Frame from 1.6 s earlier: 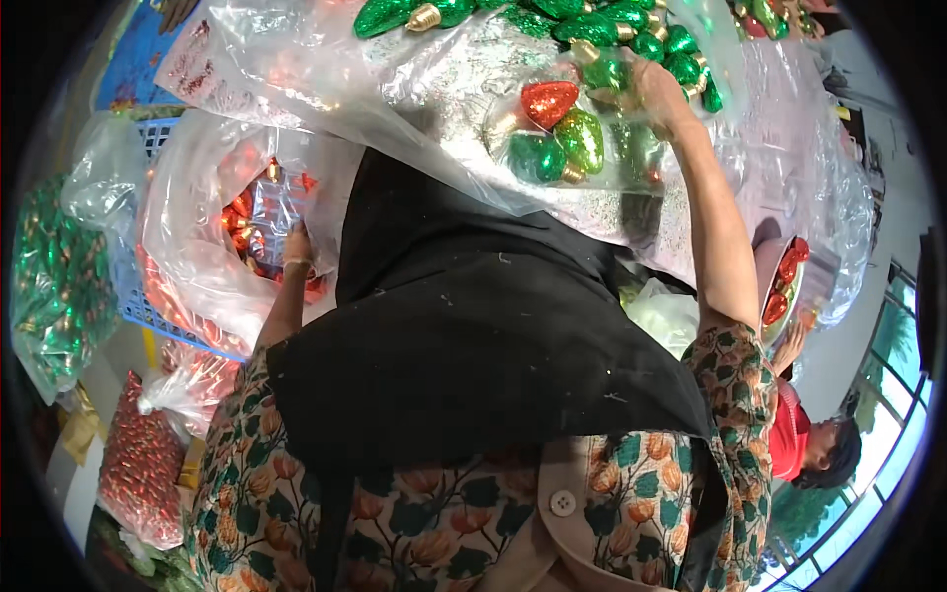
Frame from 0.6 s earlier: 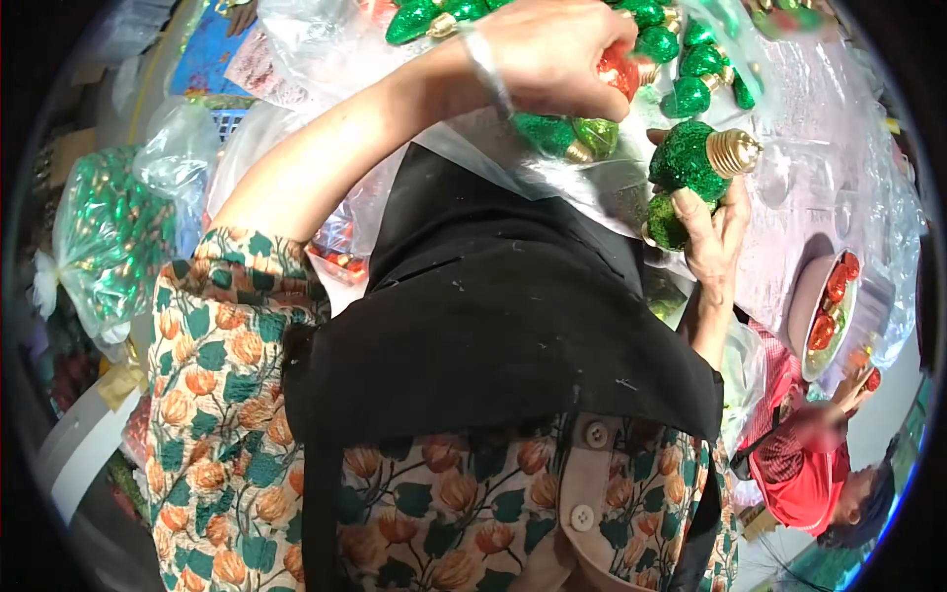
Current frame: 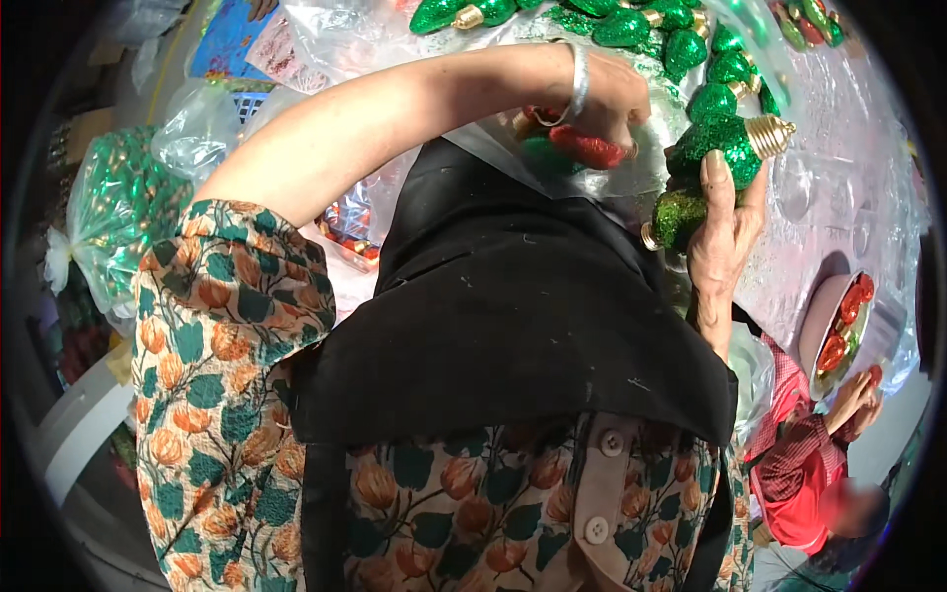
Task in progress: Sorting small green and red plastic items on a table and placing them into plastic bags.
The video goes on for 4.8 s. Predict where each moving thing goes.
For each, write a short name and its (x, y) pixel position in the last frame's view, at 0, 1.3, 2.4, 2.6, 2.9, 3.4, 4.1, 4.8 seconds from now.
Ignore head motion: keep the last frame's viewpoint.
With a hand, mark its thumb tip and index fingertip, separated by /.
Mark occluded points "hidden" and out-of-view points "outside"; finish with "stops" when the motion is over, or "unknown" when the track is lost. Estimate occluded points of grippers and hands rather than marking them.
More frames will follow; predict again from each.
red glitter bulb ornament: (589, 148) (596, 78) (597, 67) (605, 66) (608, 68) (618, 83) (633, 109) (633, 109)
dark green glitter bulb ornament: (719, 149) (659, 87) (656, 95) (673, 106) (676, 111) (681, 104) (691, 94) (691, 94)
lime glitter bulb ornament: (678, 219) (764, 140) (733, 27) (683, 42) (670, 40) (628, 54) (628, 49) (629, 44)
left hand: (630, 145)/(622, 130) (602, 141)/(614, 139) (622, 147)/(631, 136) (626, 152)/(635, 144) (632, 151)/(637, 142) (636, 146)/(649, 143) (622, 95)/(660, 52) (325, 207)/(325, 203)
right hand: (715, 151)/(725, 128) (657, 92)/(696, 92) outside outside (682, 33)/(680, 24) (641, 53)/(651, 40) (703, 370)/(714, 362) (811, 257)/(802, 245)

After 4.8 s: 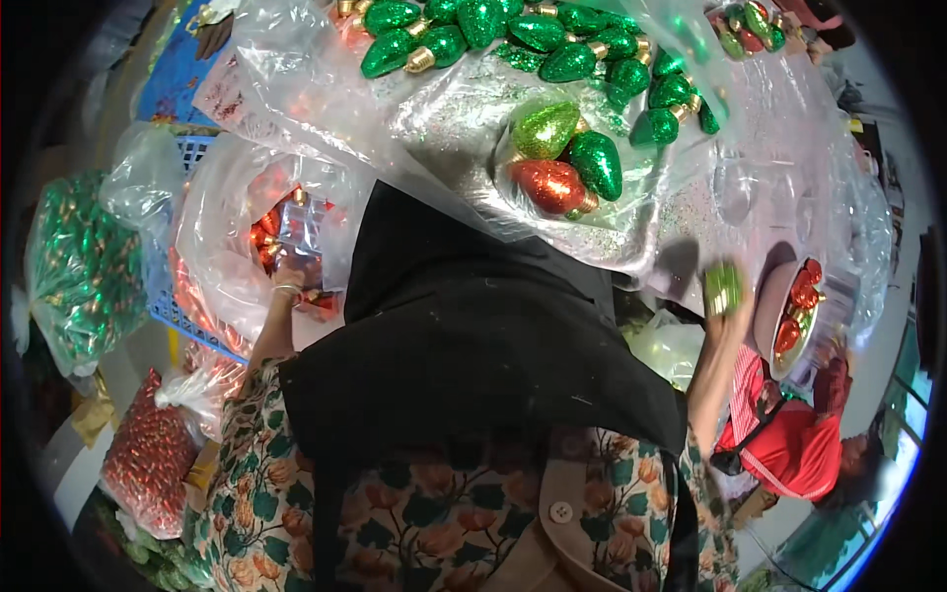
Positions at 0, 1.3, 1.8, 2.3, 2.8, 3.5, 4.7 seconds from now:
clear plastic tub: (559, 160) (559, 160) (559, 160) (559, 160) (559, 160) (559, 160) (578, 192)
lime glitter bulb ornament: (722, 289) (665, 227) (649, 224) (649, 230) (655, 226) (637, 197) (627, 196)
dark green glitter bulb ornament: hidden (669, 178) (654, 170) (658, 172) (659, 169) (557, 149) (596, 196)
red glitter bulb ornament: hidden hidden (301, 195) (579, 138) (551, 99) (523, 99) (586, 150)
left hand: (288, 258)/(288, 253) (297, 212)/(294, 214) (313, 219)/(285, 175) (549, 142)/(605, 117) (559, 102)/(588, 79) (554, 94)/(564, 75) (561, 166)/(584, 142)
right hand: (739, 267)/(729, 257) (657, 173)/(685, 163) (645, 169)/(674, 159) (649, 173)/(673, 162) (649, 170)/(669, 158) (547, 160)/(557, 123) (578, 101)/(592, 38)

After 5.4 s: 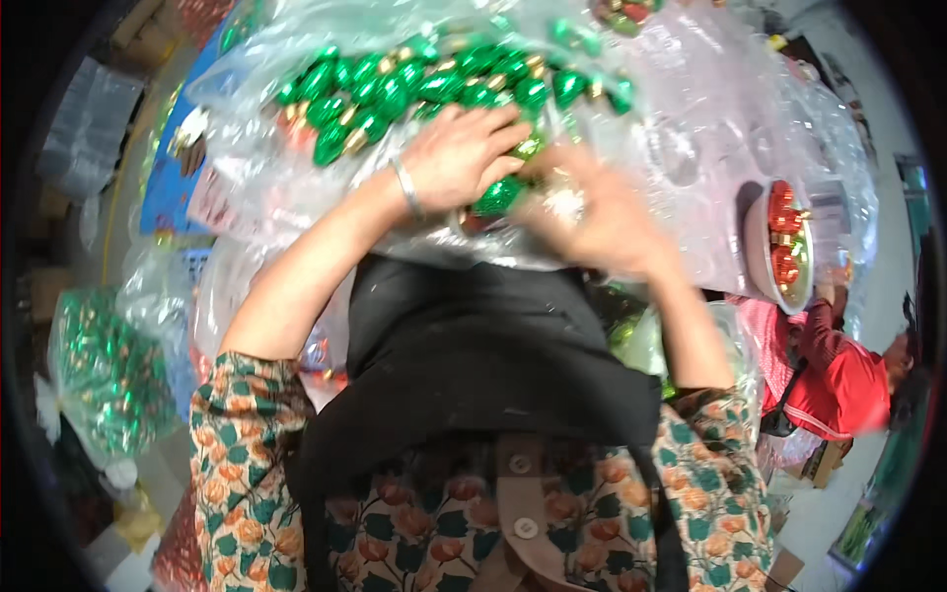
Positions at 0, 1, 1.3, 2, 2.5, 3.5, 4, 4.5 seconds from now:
clear plastic tub: (503, 185) (639, 9) (632, 9) hidden hidden hidden hidden hidden
clear plastic tub: (673, 151) (673, 151) (673, 151) (559, 163) (546, 147) stops
dark green glitter bulb ornament: (499, 194) (652, 1) outside hidden hidden hidden hidden hidden
red glitter bulb ornament: hidden hidden hidden hidden hidden (339, 120) (542, 98) (473, 161)
dark green glitter bulb ornament: hidden hidden hidden hidden hidden (361, 57) (580, 37) (502, 183)
lime glitter bulb ornament: hidden hidden hidden hidden hidden hidden (623, 92) (506, 150)
left hand: (515, 153)/(533, 116) (279, 301)/(279, 303) (291, 345)/(291, 342) (307, 336)/(288, 323) (287, 310)/(281, 301) (378, 82)/(353, 75) (583, 62)/(549, 20) (527, 158)/(531, 126)
right hand: (539, 202)/(540, 163) (645, 14)/(666, 1) (689, 78)/(718, 82) (575, 179)/(579, 166) (751, 231)/(760, 222) (707, 371)/(730, 358) (598, 108)/(632, 66) (605, 188)/(605, 145)

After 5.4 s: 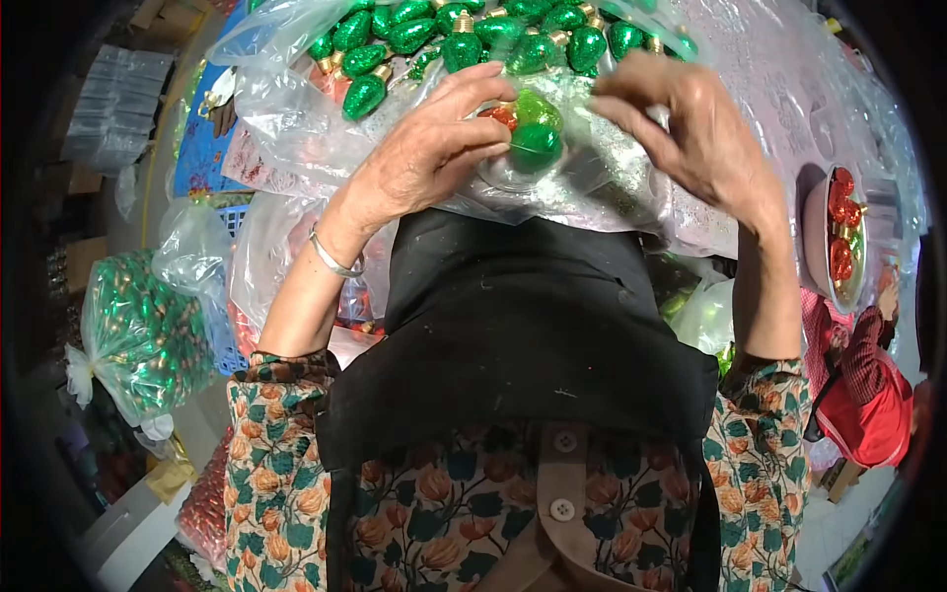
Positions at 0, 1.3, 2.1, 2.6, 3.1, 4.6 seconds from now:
clear plastic tub: (521, 145) (491, 127) stops
dark green glitter bulb ornament: hidden hidden hidden (555, 55) (547, 69) (553, 153)
left hand: (492, 146)/(494, 141) (448, 135)/(455, 124) (262, 243)/(265, 243) (372, 279)/(366, 275) (284, 134)/(269, 125) (456, 96)/(430, 43)
right hand: (600, 140)/(608, 125) (782, 203)/(776, 198) (747, 358)/(742, 359) (581, 56)/(556, 27) (558, 86)/(572, 61) (593, 173)/(551, 114)

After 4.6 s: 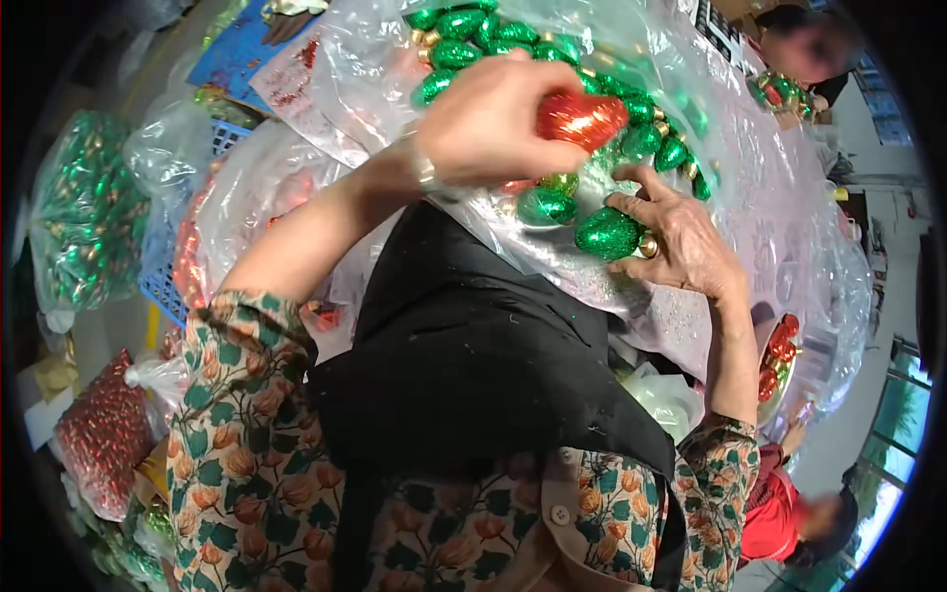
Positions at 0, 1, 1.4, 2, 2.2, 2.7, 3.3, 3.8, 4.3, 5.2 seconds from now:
red glitter bulb ornament: (580, 120) (558, 225) (573, 256) (591, 237) (594, 241) (603, 253) (612, 258) (619, 254) (621, 266) (598, 226)
dark green glitter bulb ornament: (608, 234) (629, 215) (629, 192) (593, 201) (585, 203) (616, 194) stops
lime glitter bulb ornament: hidden (635, 293) (687, 267) (665, 263) (660, 262) (652, 242) (604, 207) (600, 213) (582, 204) (575, 202)
left hand: (574, 155)/(570, 94) (544, 225)/(552, 217) (568, 282)/(550, 250) (570, 267)/(564, 252) (573, 262)/(579, 253) (562, 276)/(558, 266) (569, 272)/(565, 265) (572, 275)/(572, 266) (577, 277)/(607, 270) (552, 256)/(585, 238)
right hand: (626, 261)/(618, 201) (620, 253)/(623, 212) (642, 242)/(628, 191) (612, 218)/(611, 211) (617, 227)/(612, 222) (596, 185)/(615, 177) (613, 230)/(607, 178) (612, 197)/(635, 177) (593, 220)/(605, 200) (658, 227)/(658, 212)

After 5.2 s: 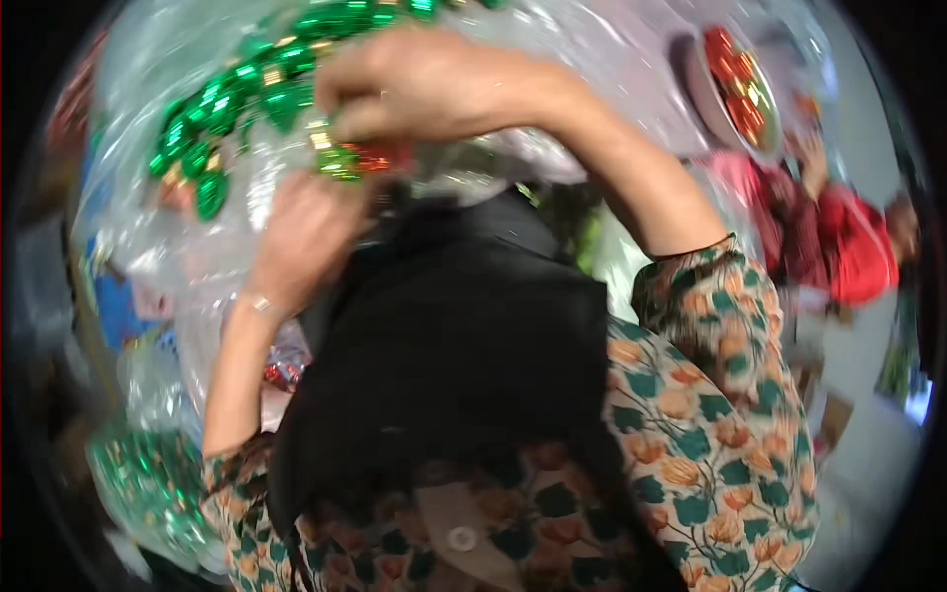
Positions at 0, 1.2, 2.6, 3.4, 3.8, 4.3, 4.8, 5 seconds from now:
red glitter bulb ornament: hidden hidden (239, 348) (309, 160) (315, 158) (311, 177) (321, 146) hidden
dark green glitter bulb ornament: hidden hidden (378, 30) (339, 108) (333, 122) (333, 182) (360, 148) (363, 151)
lime glitter bulb ornament: hidden hidden (462, 68) (462, 104) (454, 93) (443, 79) (431, 64) (346, 83)
left hand: (360, 221)/(367, 181) (212, 322)/(213, 324) (247, 350)/(239, 341) (306, 111)/(303, 88) (299, 110)/(290, 87) (279, 111)/(275, 98) (341, 163)/(314, 113) (359, 171)/(323, 114)
right hand: (393, 112)/(394, 94) (698, 222)/(699, 222) (408, 69)/(404, 37) (379, 127)/(399, 80) (355, 85)/(355, 57) (313, 167)/(304, 146) (304, 115)/(352, 72) (248, 70)/(308, 50)

